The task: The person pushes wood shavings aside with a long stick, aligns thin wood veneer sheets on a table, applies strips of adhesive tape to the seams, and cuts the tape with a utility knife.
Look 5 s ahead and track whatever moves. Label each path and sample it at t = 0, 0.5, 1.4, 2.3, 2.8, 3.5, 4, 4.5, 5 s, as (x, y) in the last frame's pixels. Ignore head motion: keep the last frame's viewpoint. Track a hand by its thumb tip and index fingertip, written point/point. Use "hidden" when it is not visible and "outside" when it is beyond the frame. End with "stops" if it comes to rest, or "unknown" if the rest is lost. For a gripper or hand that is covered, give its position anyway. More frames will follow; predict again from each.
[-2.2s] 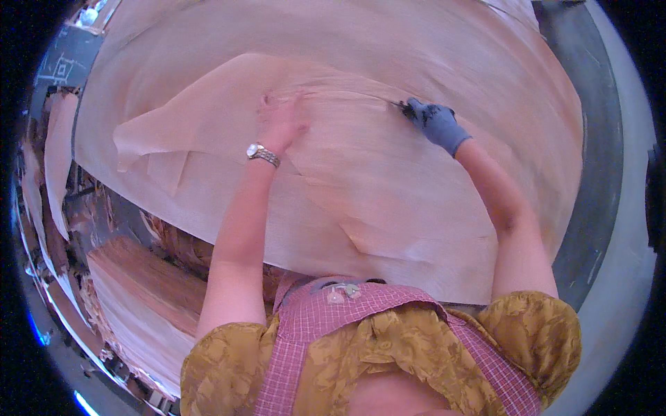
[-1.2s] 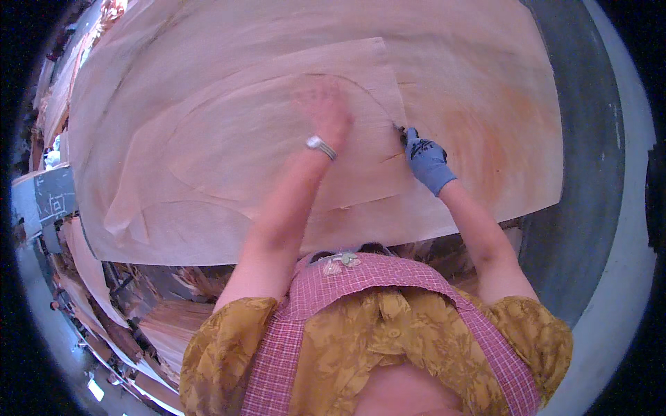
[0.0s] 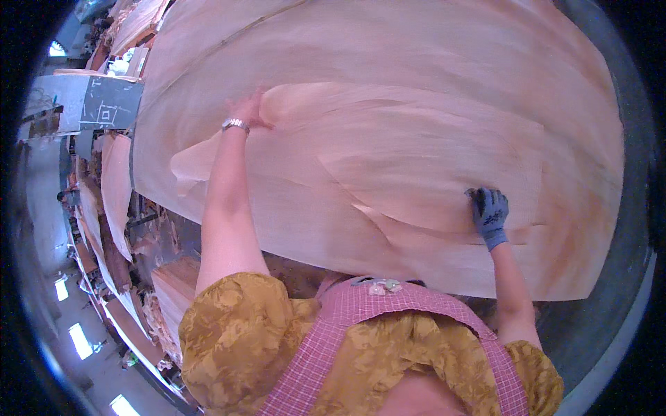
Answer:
utility knife: (473, 196) (472, 195) (467, 189) (468, 174) (480, 173) (294, 110) (108, 148) (58, 138) (74, 137)
long irregular veneer piece: (273, 116) (230, 80) (251, 66) stops
narrow tapered veneer strip: hidden (315, 152) (317, 135) (336, 255) (234, 272) hidden hidden hidden hidden
white adhesive tape strip: hidden hidden hidden hidden hidden hidden (68, 125) (75, 144) (107, 150)
left hand: (269, 125)/(261, 89) (207, 61)/(203, 60) (274, 142)/(288, 131) (238, 297)/(234, 295) (151, 310)/(150, 308) (95, 148)/(95, 140) (64, 127)/(68, 122) (87, 145)/(90, 145) (132, 158)/(135, 159)
right hand: (475, 200)/(481, 191) (476, 198)/(481, 193) (472, 193)/(478, 185) (473, 183)/(478, 177) (482, 181)/(486, 175) (286, 115)/(292, 102) (106, 150)/(107, 146) (58, 141)/(59, 134) (74, 141)/(76, 137)

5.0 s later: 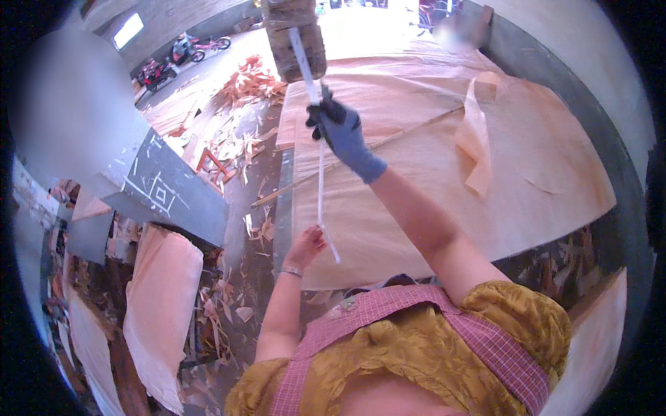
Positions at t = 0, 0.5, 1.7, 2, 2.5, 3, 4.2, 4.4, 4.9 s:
utility knife: (326, 104) (428, 164) (525, 198) (535, 189) (563, 205) (574, 186) (573, 162) (546, 144) (555, 150)
white adhesive tape strip: (321, 182) (478, 118) (526, 173) (547, 201) (563, 195) (580, 191) (574, 156) (570, 144) (558, 142)
left hand: (313, 226)/(318, 228) (405, 126)/(422, 128) (496, 167)/(493, 162) (503, 181)/(504, 171) (553, 204)/(555, 192) (560, 194)/(560, 184) (563, 175)/(564, 164) (548, 161)/(546, 147) (549, 159)/(547, 149)
right hand: (313, 111)/(309, 110) (420, 167)/(418, 154) (521, 201)/(518, 203) (537, 189)/(535, 192) (562, 208)/(559, 210) (571, 188)/(569, 189) (572, 165)/(570, 166) (547, 148)/(545, 149) (554, 154)/(553, 157)

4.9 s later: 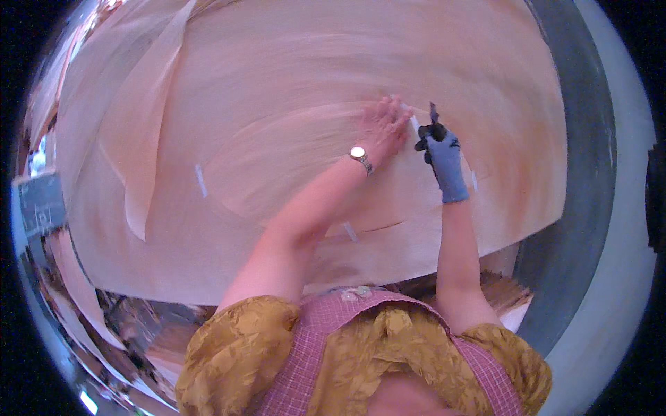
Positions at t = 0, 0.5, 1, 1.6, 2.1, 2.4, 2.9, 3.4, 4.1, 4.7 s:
utility knife: (435, 120) (332, 92) (266, 215) (489, 154) (509, 193) (507, 191) (461, 163) (374, 124) (363, 163) (319, 148)
large veneer sheet: (312, 125) (312, 125) (312, 125) (313, 93) (313, 141) (350, 152) (260, 169) (225, 186) (231, 182) (244, 192)
white adhesive tape strip: (413, 122) (313, 109) (222, 216) (156, 329) stops
left hand: (404, 134)/(410, 109) (320, 135)/(314, 107) (325, 127)/(320, 101) (211, 144)/(197, 131) (213, 221)/(193, 213) (180, 237)/(166, 232) (155, 241)/(142, 237) (129, 218)/(115, 215) (123, 249)/(116, 246) (169, 232)/(141, 220)
right hand: (423, 129)/(419, 131) (326, 104)/(340, 105) (269, 232)/(270, 218) (491, 158)/(496, 148) (511, 196)/(517, 187) (509, 195)/(510, 184) (461, 166)/(462, 153) (375, 123)/(375, 105) (364, 168)/(366, 147) (318, 147)/(320, 125)

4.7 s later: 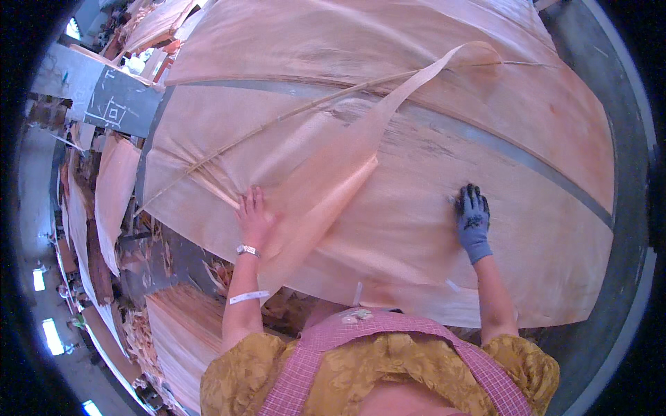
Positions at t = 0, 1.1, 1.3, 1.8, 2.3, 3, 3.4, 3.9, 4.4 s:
utility knife: (459, 204) (514, 227) (536, 313) (533, 221) (544, 196) (479, 183) (374, 101) (392, 83) (354, 128)
long irregular veneer piece: (317, 198) (375, 244) (377, 271) (426, 186) (434, 180) (413, 172) (404, 183) stops
long bamboo stick: (312, 104) (312, 104) (312, 104) (312, 104) (312, 104) (312, 104) (340, 97) (325, 97) (325, 97)
left hand: (283, 214)/(258, 188) (337, 253)/(337, 234) (352, 252)/(349, 246) (394, 136)/(393, 133) (382, 130)/(382, 130) (381, 158)/(362, 131) (383, 158)/(361, 131) (370, 149)/(350, 127) (348, 143)/(348, 127)
right hand: (459, 203)/(466, 187) (521, 231)/(523, 219) (541, 322)/(553, 308) (538, 226)/(540, 216) (545, 201)/(552, 184) (484, 187)/(486, 169) (386, 98)/(378, 88) (394, 93)/(392, 80) (361, 139)/(365, 132)

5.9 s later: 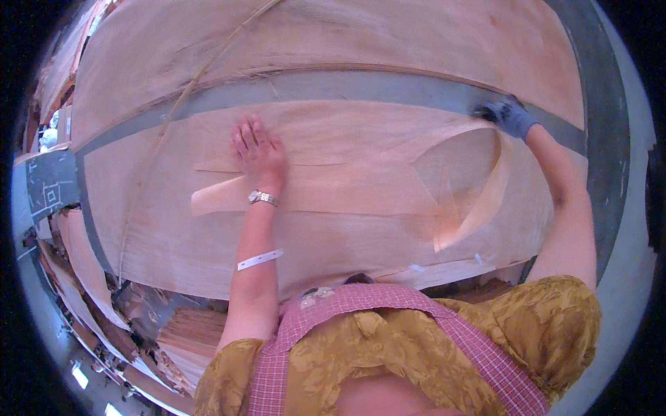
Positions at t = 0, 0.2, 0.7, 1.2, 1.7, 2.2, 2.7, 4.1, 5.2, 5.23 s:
utility knife: (483, 113) (479, 129) (469, 304) (295, 206) (289, 231) (474, 138) (463, 137) (301, 185) (325, 175) (327, 176)
long irregular veneer piece: (349, 182) (347, 183) (425, 288) (429, 342) hidden hidden hidden hidden hidden hidden
white adhesive tape strip: (259, 259) (259, 259) (259, 259) (257, 230) (268, 249) (449, 123) (455, 136) (281, 176) (305, 162) (308, 162)
cracked veneer sliver: hidden hidden hidden hidden hidden hidden hidden (249, 105) (240, 33) (224, 30)
left hand: (273, 134)/(255, 116) (280, 132)/(262, 114) (292, 127)/(275, 111) (296, 118)/(275, 101) (290, 122)/(264, 101) (405, 143)/(419, 123) (430, 152)/(437, 137) (225, 122)/(225, 120) (144, 45)/(140, 45) (155, 53)/(150, 51)
right hand: (490, 114)/(479, 110) (483, 133)/(477, 123) (462, 304)/(463, 295) (285, 226)/(280, 217) (301, 256)/(301, 249) (458, 148)/(453, 143) (461, 146)/(466, 145) (282, 187)/(285, 181) (305, 173)/(309, 166) (307, 174)/(311, 167)

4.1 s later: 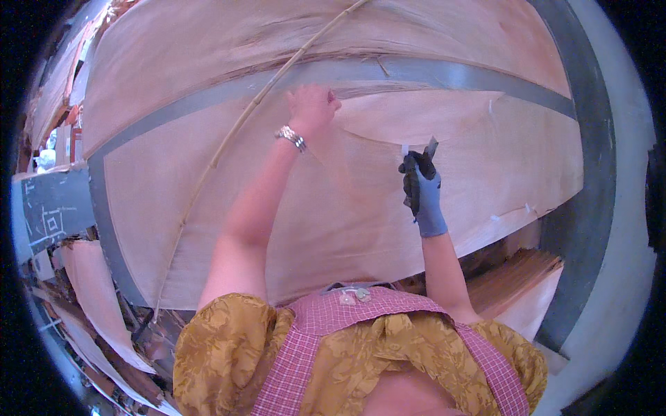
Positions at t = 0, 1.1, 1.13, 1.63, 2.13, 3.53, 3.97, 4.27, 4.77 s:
utility knife: (428, 155) (438, 147) (439, 148) (439, 149) (391, 116) (422, 142) (396, 161) (354, 220) (240, 318)
white adhesive tape strip: (405, 151) (419, 138) (420, 138) (422, 140) (368, 115) (360, 127) hidden hidden hidden
long bamboo stick: (253, 104) (253, 104) (253, 104) (253, 104) (253, 104) (253, 104) (252, 108) (236, 123) (167, 193)
cracked veneer sliver: (359, 89) (338, 26) (329, 19) (294, 16) stops
small triangular veneer scrap: (331, 161) (331, 161) (331, 161) (331, 161) (331, 161) hidden (358, 175) (283, 254) (185, 322)
left hand: (333, 106)/(328, 104) (228, 17)/(217, 19) (247, 27)/(237, 24) (349, 142)/(351, 104) (344, 134)/(348, 99) (352, 134)/(360, 108) (182, 237)/(163, 228) (179, 243)/(170, 233) (162, 254)/(161, 246)
right hand: (411, 159)/(407, 155) (423, 147)/(419, 143) (424, 148)/(420, 144) (424, 150)/(420, 145) (378, 124)/(373, 120) (405, 149)/(418, 139) (382, 169)/(385, 164) (348, 226)/(346, 215) (237, 321)/(235, 311)

